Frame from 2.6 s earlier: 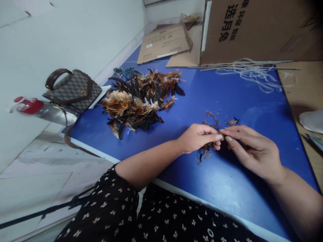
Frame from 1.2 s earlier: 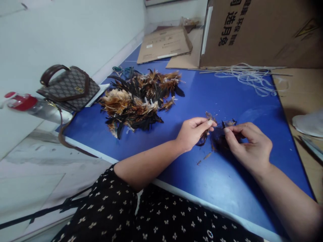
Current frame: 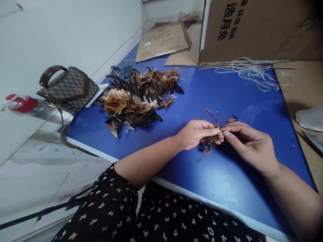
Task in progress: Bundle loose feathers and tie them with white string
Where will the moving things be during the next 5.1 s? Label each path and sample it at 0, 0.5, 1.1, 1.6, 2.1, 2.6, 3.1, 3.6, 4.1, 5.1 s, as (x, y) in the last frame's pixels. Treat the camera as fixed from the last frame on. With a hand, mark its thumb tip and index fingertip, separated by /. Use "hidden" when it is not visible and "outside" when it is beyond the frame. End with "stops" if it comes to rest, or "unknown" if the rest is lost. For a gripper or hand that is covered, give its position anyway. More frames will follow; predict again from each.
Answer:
small bunch of brown and black feathers: (211, 138) (207, 139) (203, 122) (197, 123) (211, 124) (222, 141) (217, 137) (211, 130) (222, 143) (216, 144)
left hand: (226, 130)/(221, 135) (227, 130)/(219, 135) (213, 114)/(211, 120) (205, 109)/(204, 115) (218, 119)/(216, 122) (232, 138)/(234, 137) (227, 129)/(227, 126) (221, 122)/(220, 120) (235, 139)/(234, 138) (234, 140)/(224, 139)
right hand: (223, 133)/(220, 133) (222, 133)/(221, 133) (240, 127)/(237, 126) (229, 142)/(230, 137) (241, 131)/(241, 135) (229, 137)/(230, 143) (230, 140)/(229, 144) (230, 140)/(231, 143) (230, 139)/(228, 141) (224, 143)/(226, 147)

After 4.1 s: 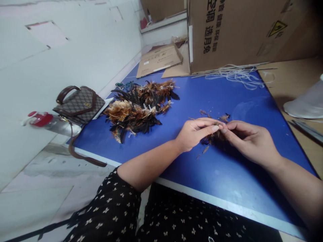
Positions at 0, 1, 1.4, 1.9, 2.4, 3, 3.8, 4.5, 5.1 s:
small bunch of brown and black feathers: (214, 134) (210, 138) (211, 134) (210, 141) (210, 143) (205, 122) (201, 119) (213, 132) (208, 125)
left hand: (223, 128)/(224, 129) (224, 130)/(217, 133) (221, 128)/(215, 132) (225, 135)/(219, 139) (228, 139)/(218, 143) (208, 116)/(210, 120) (201, 111)/(204, 114) (220, 130)/(215, 135) (213, 121)/(213, 126)
right hand: (221, 130)/(221, 134) (216, 135)/(221, 141) (221, 129)/(221, 131) (221, 131)/(220, 134) (224, 133)/(219, 135) (239, 122)/(236, 120) (231, 124)/(230, 125) (222, 133)/(220, 130) (224, 129)/(223, 124)

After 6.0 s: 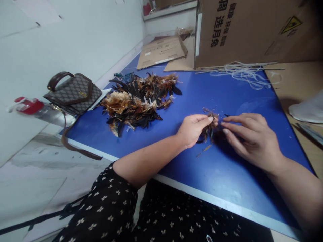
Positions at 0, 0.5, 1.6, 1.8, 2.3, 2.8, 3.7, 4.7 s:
small bunch of brown and black feathers: (209, 128) (214, 135) (215, 135) (217, 131) (206, 114) (210, 118) (217, 128) (214, 128)
left hand: (217, 118)/(217, 120) (224, 126)/(223, 131) (230, 132)/(219, 136) (224, 127)/(222, 132) (208, 110)/(210, 114) (214, 115)/(215, 119) (226, 122)/(223, 128) (218, 119)/(220, 124)
right hand: (224, 133)/(218, 127) (234, 123)/(232, 123) (225, 131)/(222, 132) (232, 125)/(229, 126) (229, 133)/(226, 131) (237, 123)/(236, 123) (227, 125)/(226, 124) (228, 123)/(230, 124)

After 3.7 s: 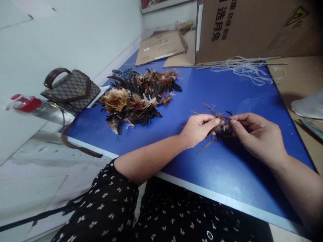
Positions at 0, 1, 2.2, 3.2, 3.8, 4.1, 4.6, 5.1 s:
left hand: (227, 118)/(224, 125) (219, 116)/(221, 121) (220, 115)/(221, 119) (227, 119)/(223, 125) (222, 116)/(220, 121) (228, 120)/(224, 123) (225, 121)/(223, 126) (228, 121)/(223, 129)
right hand: (228, 121)/(227, 121) (229, 120)/(231, 120) (230, 122)/(231, 126) (219, 129)/(221, 137) (225, 125)/(225, 132) (221, 126)/(223, 134) (217, 130)/(221, 137) (221, 127)/(224, 136)

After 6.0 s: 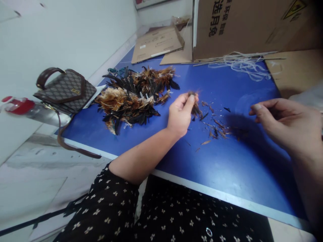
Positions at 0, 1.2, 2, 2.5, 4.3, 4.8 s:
small bunch of brown and black feathers: (195, 105) (215, 122) (211, 135) (211, 128) (206, 125) (210, 121)
left hand: (195, 92)/(197, 98) (227, 115)/(220, 123) (235, 132)/(218, 139) (228, 119)/(222, 126) (220, 114)/(217, 121) (219, 111)/(217, 119)
right hand: (254, 107)/(253, 107) (223, 125)/(222, 118) (226, 129)/(221, 128) (224, 127)/(221, 110) unknown

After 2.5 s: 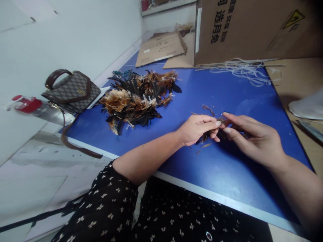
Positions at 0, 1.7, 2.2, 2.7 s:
small bunch of brown and black feathers: (212, 131) (207, 128) (211, 124) (215, 125)
left hand: (228, 123)/(222, 129) (220, 118)/(217, 125) (219, 115)/(217, 122) (224, 117)/(223, 123)

